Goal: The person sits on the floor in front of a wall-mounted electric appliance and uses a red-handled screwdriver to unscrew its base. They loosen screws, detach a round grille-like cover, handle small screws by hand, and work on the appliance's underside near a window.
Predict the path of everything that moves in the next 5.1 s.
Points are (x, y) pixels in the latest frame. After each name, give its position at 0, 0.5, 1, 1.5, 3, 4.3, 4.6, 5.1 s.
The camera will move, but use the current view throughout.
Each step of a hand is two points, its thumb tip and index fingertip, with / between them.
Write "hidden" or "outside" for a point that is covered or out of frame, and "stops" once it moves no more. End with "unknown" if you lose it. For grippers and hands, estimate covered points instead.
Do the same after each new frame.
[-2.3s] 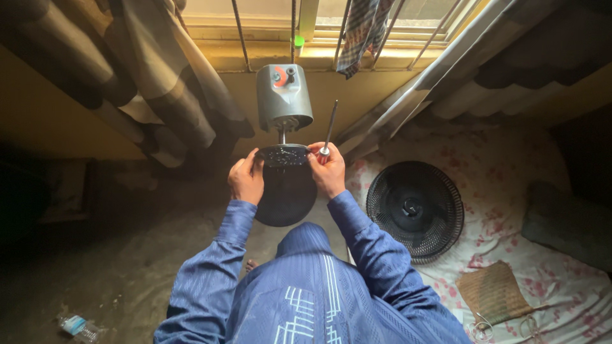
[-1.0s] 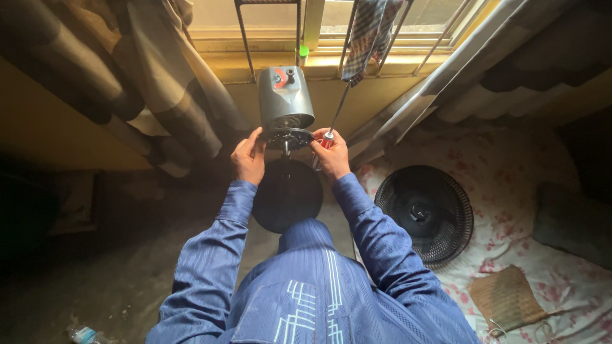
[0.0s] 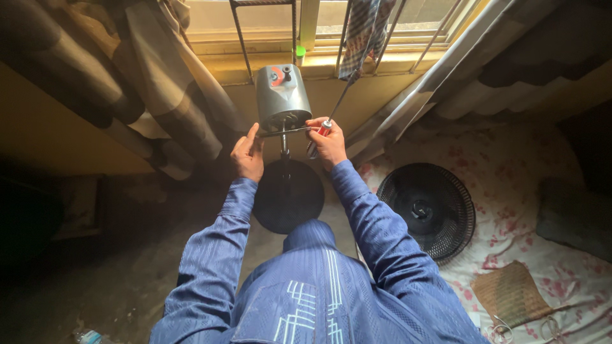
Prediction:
red-handled screwdriver: (330, 118) (328, 118) (323, 108) (333, 107) (334, 123) (334, 128) stops
left hand: (263, 137)/(256, 124) (262, 131)/(254, 117) (263, 129)/(257, 121) (269, 132)/(259, 116) (269, 116)/(258, 103) (264, 109)/(276, 120) (267, 108)/(271, 116) (264, 110)/(265, 115)
right hand: (308, 130)/(311, 123) (306, 127)/(309, 123) (307, 122)/(309, 117) (316, 123)/(322, 112) (310, 132)/(318, 114) (310, 136)/(319, 125) stops

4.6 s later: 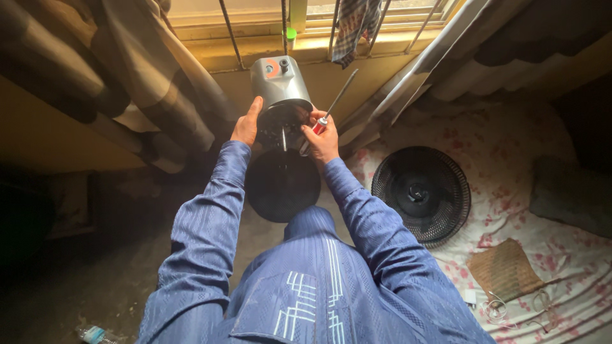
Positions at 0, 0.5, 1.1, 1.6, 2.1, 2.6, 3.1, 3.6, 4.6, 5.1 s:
red-handled screwdriver: (327, 115) (329, 115) (333, 112) (334, 110) (331, 106) (331, 106) (329, 105) (329, 111) (340, 115) (337, 196)
left hand: (259, 95)/(263, 104) (255, 98)/(257, 103) (272, 108)/(250, 87) (272, 111)/(251, 90) (271, 108)/(252, 89) (273, 108)/(252, 89) (269, 108)/(249, 88) (259, 107)/(248, 93) (223, 111)/(240, 106) (254, 183)/(261, 162)
right hand: (302, 126)/(313, 113) (305, 120)/(312, 113) (309, 117)/(317, 108) (312, 117)/(320, 111) (310, 115)/(316, 108) (310, 114)/(315, 108) (307, 113)/(314, 106) (307, 120)/(313, 111) (320, 121)/(323, 115) (340, 219)/(337, 199)

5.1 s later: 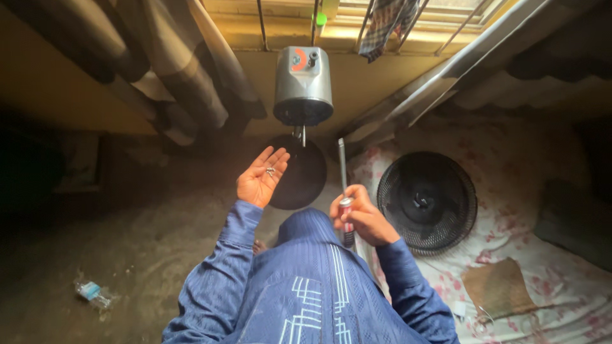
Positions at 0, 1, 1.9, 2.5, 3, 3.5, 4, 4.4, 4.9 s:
red-handled screwdriver: (344, 191) (329, 210) (342, 205) (338, 203) (340, 206) stops
small silver screws: (270, 171) (292, 183) (296, 182) hidden hidden (296, 185) stops
left hand: (263, 167)/(272, 146) (281, 169)/(297, 162) (297, 185)/(301, 168) (286, 174)/(291, 173) (293, 169)/(301, 166) (291, 171)/(301, 163) stops
right hand: (344, 215)/(344, 194) (343, 223)/(339, 218) (357, 224)/(356, 209) (354, 223)/(353, 207) (354, 228)/(355, 213) stops

